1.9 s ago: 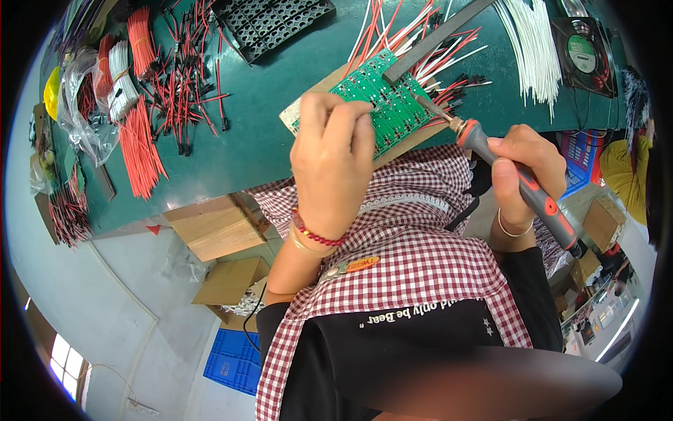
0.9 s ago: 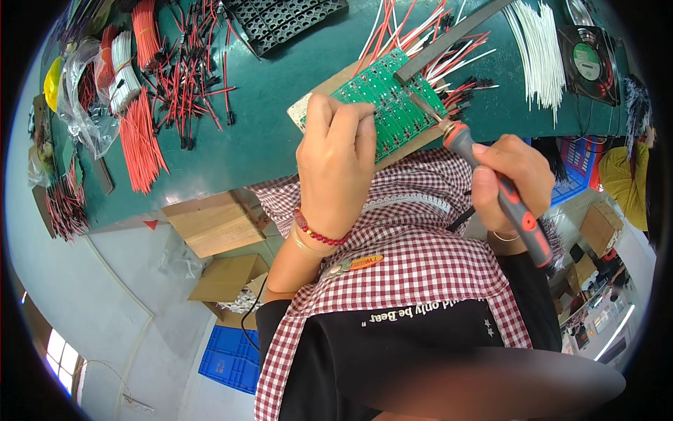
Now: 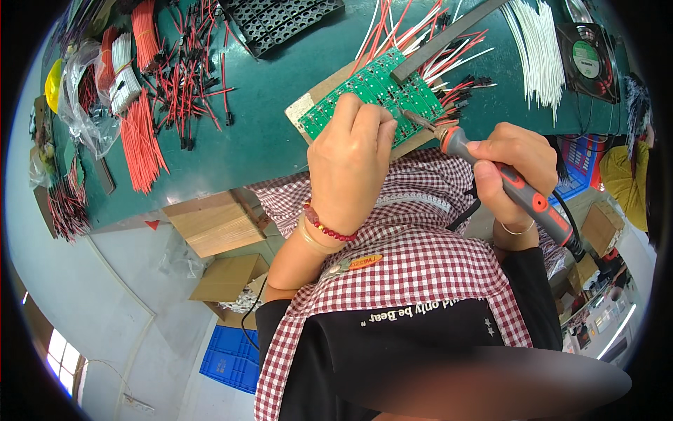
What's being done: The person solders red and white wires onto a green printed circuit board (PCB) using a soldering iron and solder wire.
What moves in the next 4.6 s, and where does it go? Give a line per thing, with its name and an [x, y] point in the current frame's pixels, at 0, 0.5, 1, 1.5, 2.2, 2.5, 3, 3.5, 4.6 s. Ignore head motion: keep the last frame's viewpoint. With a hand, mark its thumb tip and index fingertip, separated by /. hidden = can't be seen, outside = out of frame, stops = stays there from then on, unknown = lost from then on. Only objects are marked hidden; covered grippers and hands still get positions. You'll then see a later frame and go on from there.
gray and red soldering iron: [491, 171] [492, 169] [488, 167] [632, 132] [620, 102] [582, 153] [477, 153] [463, 166] [477, 165]
thin silver solder wire: [399, 117] [386, 118] [381, 119] [344, 142] [341, 147] [348, 118] [358, 122] [366, 116] [380, 118]
left hand: [384, 123]/[379, 123] [371, 125]/[371, 112] [368, 125]/[363, 113] [331, 145]/[324, 155] [333, 153]/[326, 155] [339, 131]/[328, 138] [344, 133]/[334, 139] [353, 129]/[344, 135] [369, 128]/[360, 132]

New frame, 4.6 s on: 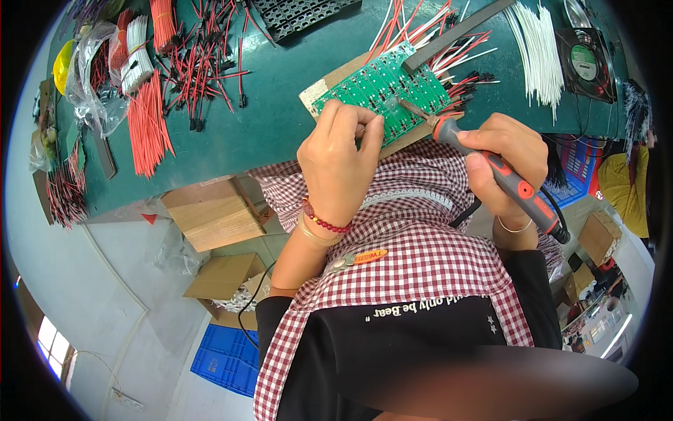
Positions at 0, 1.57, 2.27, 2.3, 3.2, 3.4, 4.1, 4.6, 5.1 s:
gray and red soldering iron: [483, 159] [467, 168] [480, 168] [480, 168] [459, 165] [457, 168] [463, 172] [470, 171] [460, 167]
thin silver solder wire: [387, 112] [376, 111] [382, 111] [382, 111] [363, 115] [365, 114] [370, 117] [378, 120] [359, 120]
left hand: [376, 121]/[367, 125] [364, 120]/[358, 121] [371, 121]/[369, 118] [371, 121]/[369, 118] [350, 127]/[344, 126] [355, 125]/[347, 125] [357, 129]/[350, 131] [365, 127]/[359, 127] [344, 131]/[338, 132]
right hand: [472, 160]/[469, 138] [454, 168]/[454, 146] [468, 170]/[466, 148] [468, 169]/[465, 147] [449, 165]/[444, 144] [444, 169]/[439, 147] [454, 172]/[450, 150] [458, 172]/[452, 149] [454, 171]/[446, 148]

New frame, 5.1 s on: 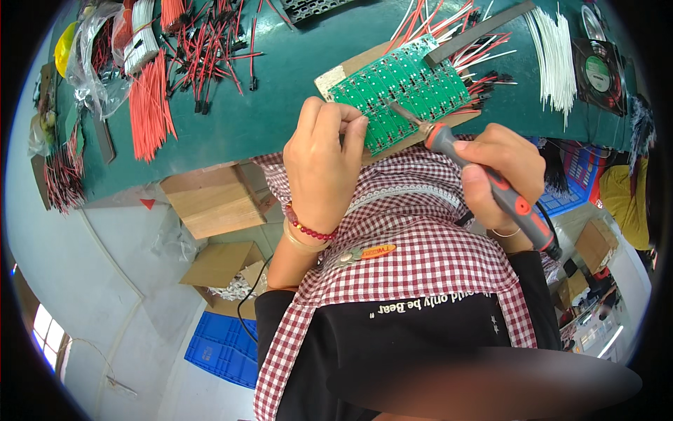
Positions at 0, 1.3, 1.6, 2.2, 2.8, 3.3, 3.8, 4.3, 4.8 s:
gray and red soldering iron: [476, 166] [465, 179] [467, 178] [491, 171] [453, 180] [457, 190] [457, 183] [480, 181] [468, 189]
thin silver solder wire: [373, 112] [376, 115] [380, 114] [371, 114] [366, 115] [361, 118] [373, 120] [364, 127] [373, 123]
left hand: [358, 121]/[352, 122] [364, 125]/[352, 127] [369, 124]/[356, 129] [362, 125]/[353, 126] [356, 124]/[344, 128] [351, 133]/[343, 134] [360, 130]/[354, 130] [352, 139]/[346, 135] [360, 131]/[355, 126]
right hand: [470, 170]/[465, 146] [456, 180]/[453, 156] [458, 179]/[453, 156] [478, 176]/[475, 150] [441, 181]/[437, 157] [445, 186]/[444, 164] [447, 183]/[443, 159] [468, 183]/[464, 157] [462, 191]/[458, 166]

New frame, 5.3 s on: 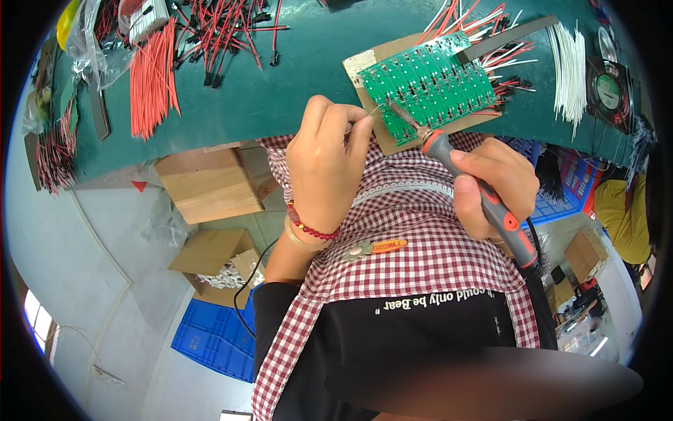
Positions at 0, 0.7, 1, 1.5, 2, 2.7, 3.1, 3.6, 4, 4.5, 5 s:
gray and red soldering iron: [471, 180] [481, 184] [464, 184] [476, 194] [473, 184] [501, 187] [483, 185] [456, 171] [503, 174] [474, 206] [469, 219]
thin silver solder wire: [377, 109] [377, 112] [381, 108] [379, 117] [382, 113] [384, 119] [389, 119] [432, 194] [375, 160] [379, 146] [382, 143]
left hand: [365, 120]/[357, 122] [360, 120]/[361, 112] [368, 116]/[366, 112] [360, 122]/[366, 107] [365, 116]/[362, 92] [368, 122]/[363, 99] [372, 122]/[368, 99] [420, 193]/[422, 168] [368, 168]/[363, 174] [360, 157]/[355, 165] [366, 155]/[359, 162]
right hand: [462, 179]/[461, 154] [468, 185]/[471, 159] [451, 182]/[452, 161] [466, 189]/[470, 167] [464, 183]/[464, 160] [489, 187]/[492, 162] [474, 185]/[472, 158] [431, 206]/[442, 200] [480, 202]/[493, 178] [461, 203]/[459, 187] [460, 211]/[455, 199]

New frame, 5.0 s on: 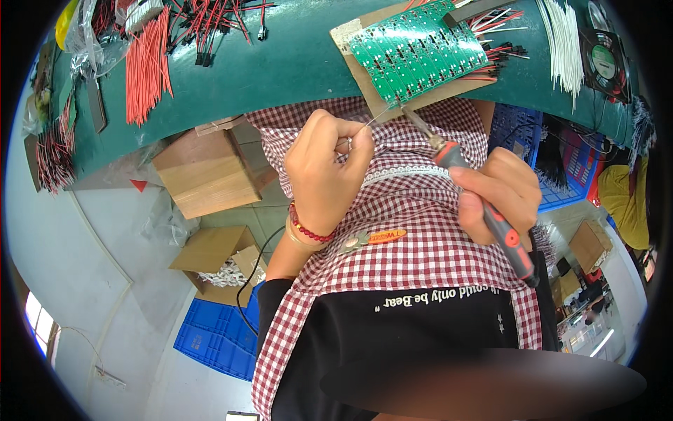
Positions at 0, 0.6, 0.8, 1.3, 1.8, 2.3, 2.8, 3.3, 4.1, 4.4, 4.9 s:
gray and red soldering iron: [475, 191] [487, 179] [486, 179] [505, 172] [490, 180] [492, 180] [505, 171] [506, 170] [521, 173] [513, 167] [512, 169]
thin silver solder wire: [376, 117] [395, 107] [398, 105] [404, 105] [410, 102] [410, 103] [413, 97] [413, 98] [426, 93] [429, 90] [424, 84]
left hand: [361, 130]/[353, 137] [379, 119]/[371, 124] [379, 116]/[373, 118] [389, 119]/[384, 119] [395, 112]/[394, 108] [396, 113]/[392, 108] [398, 109]/[394, 105] [397, 107]/[395, 106] [409, 101]/[400, 100] [413, 98]/[405, 95] [411, 93]/[408, 89]
right hand: [465, 184]/[459, 167] [474, 176]/[473, 158] [474, 176]/[472, 158] [491, 168]/[491, 148] [479, 172]/[478, 155] [479, 174]/[482, 156] [491, 165]/[494, 149] [491, 165]/[493, 149] [508, 165]/[509, 148] [500, 160]/[502, 145] [501, 165]/[503, 148]

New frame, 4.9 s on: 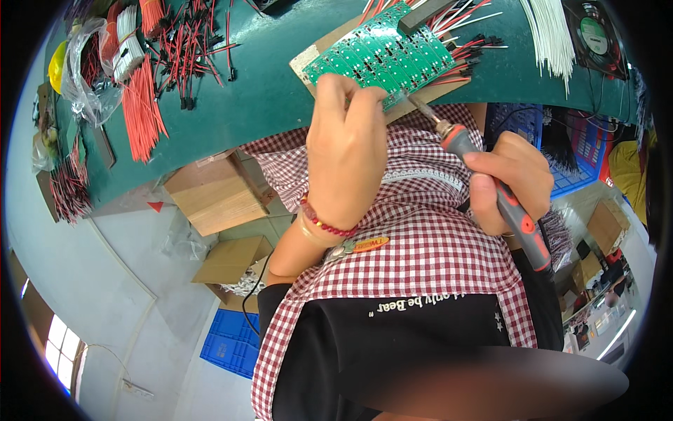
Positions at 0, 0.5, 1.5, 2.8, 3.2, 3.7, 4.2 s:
gray and red soldering iron: [488, 176] [492, 172] [494, 169] [533, 152] [520, 154] [530, 161] [508, 167]
thin silver solder wire: [392, 96] [397, 101] [404, 93] [408, 88] [424, 84] [426, 87] [423, 82]
left hand: [381, 106]/[376, 104] [379, 107]/[370, 107] [389, 101]/[380, 99] [396, 94]/[388, 94] [406, 89]/[400, 93] [410, 95]/[404, 96] [410, 86]/[406, 84]
right hand: [477, 172]/[476, 155] [478, 165]/[476, 149] [480, 163]/[477, 146] [520, 149]/[532, 134] [504, 147]/[514, 137] [514, 153]/[525, 143] [497, 158]/[511, 149]

